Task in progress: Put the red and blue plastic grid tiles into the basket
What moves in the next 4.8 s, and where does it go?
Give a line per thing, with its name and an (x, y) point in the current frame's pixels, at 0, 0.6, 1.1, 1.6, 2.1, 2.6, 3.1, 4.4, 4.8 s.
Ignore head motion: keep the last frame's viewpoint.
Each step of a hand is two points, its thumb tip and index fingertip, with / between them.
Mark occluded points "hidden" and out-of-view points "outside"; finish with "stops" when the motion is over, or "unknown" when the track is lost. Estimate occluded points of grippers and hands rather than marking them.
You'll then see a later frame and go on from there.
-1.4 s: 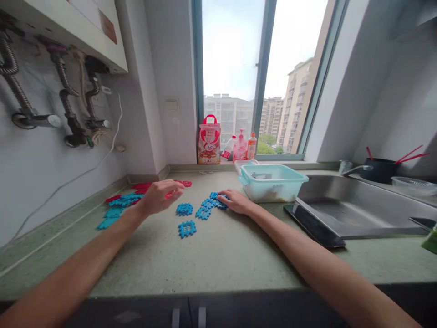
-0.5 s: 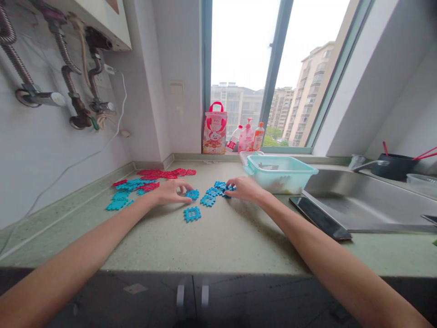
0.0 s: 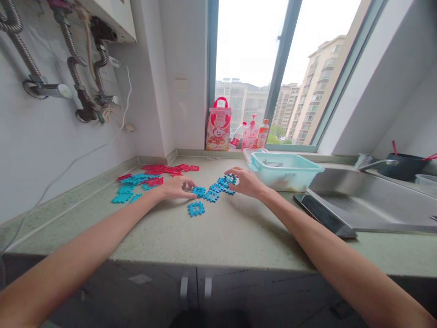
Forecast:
blue grid tile: (231, 179) (208, 191) hidden hidden hidden hidden hidden hidden hidden
right hand: (229, 184)/(224, 175) (204, 195)/(200, 190) (220, 203)/(221, 198) (210, 196)/(206, 189) (218, 191)/(217, 188) (217, 193)/(215, 188) (213, 185)/(208, 182) (225, 177)/(222, 174) (223, 185)/(224, 183)

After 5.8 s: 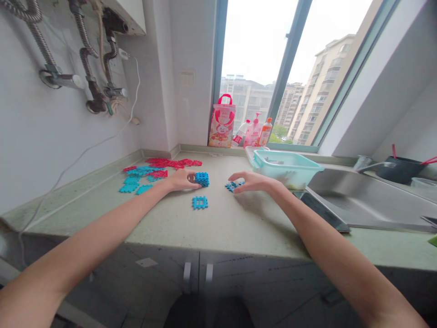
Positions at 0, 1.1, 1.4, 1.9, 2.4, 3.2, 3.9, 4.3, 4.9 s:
stack of blue grid tiles: (202, 179) (203, 178) (205, 182) (211, 187) (202, 177) (213, 187) (213, 187) (214, 188) (241, 159)
blue grid tile: (199, 202) (199, 203) (207, 180) (210, 179) hidden hidden hidden hidden hidden
blue grid tile: (248, 185) (248, 185) (248, 185) (244, 185) (242, 185) (213, 180) hidden hidden hidden
left hand: (201, 186)/(194, 183) (203, 187)/(195, 183) (205, 190)/(200, 186) (209, 194)/(205, 189) (199, 186)/(193, 183) (210, 196)/(205, 190) (198, 183)/(199, 183) stops
right hand: (234, 192)/(228, 182) (203, 207)/(196, 200) (209, 187)/(205, 181) (213, 179)/(211, 176) (240, 188)/(241, 183) (216, 177)/(212, 176) (211, 196)/(205, 178) (213, 195)/(204, 179) (240, 165)/(235, 148)

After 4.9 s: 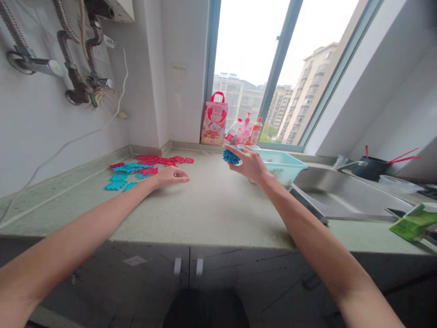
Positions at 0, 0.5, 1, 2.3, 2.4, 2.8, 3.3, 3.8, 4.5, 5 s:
stack of blue grid tiles: (231, 157) (284, 146) (283, 157) (271, 161) stops
red grid tile: hidden hidden hidden hidden hidden (173, 169) (191, 181) (191, 179) (210, 182) (210, 181)
red grid tile: hidden hidden hidden hidden hidden hidden hidden (181, 168) (198, 181) (198, 181)
left hand: (190, 180)/(187, 182) (189, 180)/(188, 182) (190, 180)/(187, 182) (182, 176)/(182, 178) (177, 172)/(174, 173) (177, 174)/(167, 170) (194, 189)/(199, 180) (174, 171)/(177, 165) (179, 168)/(182, 170) (180, 163)/(170, 155)
right hand: (231, 162)/(226, 145) (277, 151)/(287, 141) (277, 162)/(283, 153) (210, 187)/(203, 188) (215, 185)/(209, 187) (219, 183)/(215, 185) (219, 183)/(215, 185) (200, 190)/(192, 180) (216, 186)/(217, 182) (216, 186)/(211, 174)

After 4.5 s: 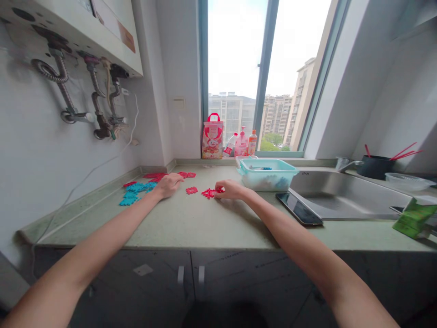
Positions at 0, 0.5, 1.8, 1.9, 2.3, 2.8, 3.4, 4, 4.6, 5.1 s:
red grid tile: (210, 193) (209, 192) (209, 193) (209, 192) (209, 193) (209, 193) (209, 193) (210, 193) (215, 202) (215, 202)
bunch of red grid tiles: (182, 175) (182, 175) (182, 175) (182, 175) (183, 178) (192, 178) stops
turquoise grid tiles: hidden hidden (164, 187) (165, 188) (175, 190) (181, 192) (180, 192) (156, 190) stops
left hand: (181, 183)/(184, 184) (182, 178)/(174, 172) (167, 178)/(162, 176) (169, 179)/(165, 177) (179, 182)/(175, 181) (172, 175)/(163, 178) (176, 192)/(173, 188) (195, 181)/(192, 176) (201, 187)/(200, 185) (200, 183)/(199, 178)
right hand: (214, 196)/(216, 193) (214, 196)/(210, 186) (215, 196)/(210, 192) stops

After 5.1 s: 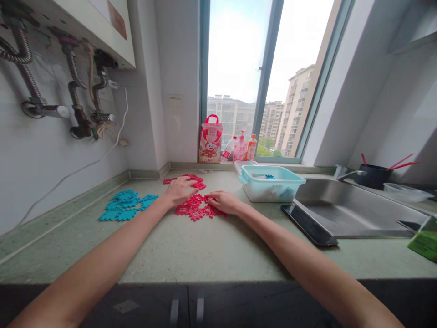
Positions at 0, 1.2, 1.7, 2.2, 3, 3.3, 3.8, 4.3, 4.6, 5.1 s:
red grid tile: (208, 200) (256, 172) stops
red grid tile: hidden hidden hidden hidden (196, 188) (195, 189) (190, 191) (183, 189) (181, 187) (187, 186)
bunch of red grid tiles: (189, 182) (189, 181) (195, 187) (201, 194) (197, 200) (198, 203) (203, 208) stops
left hand: (198, 191)/(197, 184) (195, 179)/(195, 177) unknown
right hand: (208, 200)/(205, 196) (258, 165)/(253, 163) (228, 183)/(222, 185) (215, 195)/(210, 191) unknown

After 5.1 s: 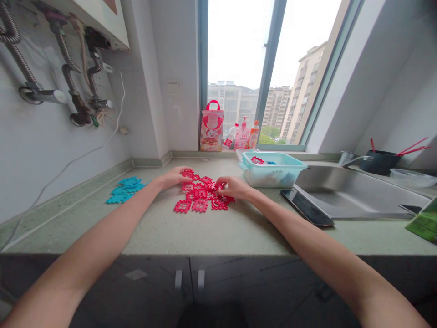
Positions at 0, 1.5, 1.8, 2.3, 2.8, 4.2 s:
red grid tile: (219, 186) (258, 156) (258, 161) (258, 161) (258, 161) hidden
red grid tile: hidden (212, 188) (212, 188) (216, 185) (220, 183) (257, 159)
red grid tile: (187, 173) (198, 179) (201, 178) (199, 181) (195, 180) (190, 179)
left hand: (194, 181)/(194, 171) (202, 185)/(202, 180) (205, 181)/(209, 174) (203, 181)/(207, 180) (201, 182)/(202, 182) (192, 185)/(193, 182)
right hand: (218, 192)/(216, 188) (255, 154)/(259, 149) (224, 170)/(220, 165) (215, 189)/(214, 188) (219, 186)/(217, 183) (253, 157)/(253, 156)

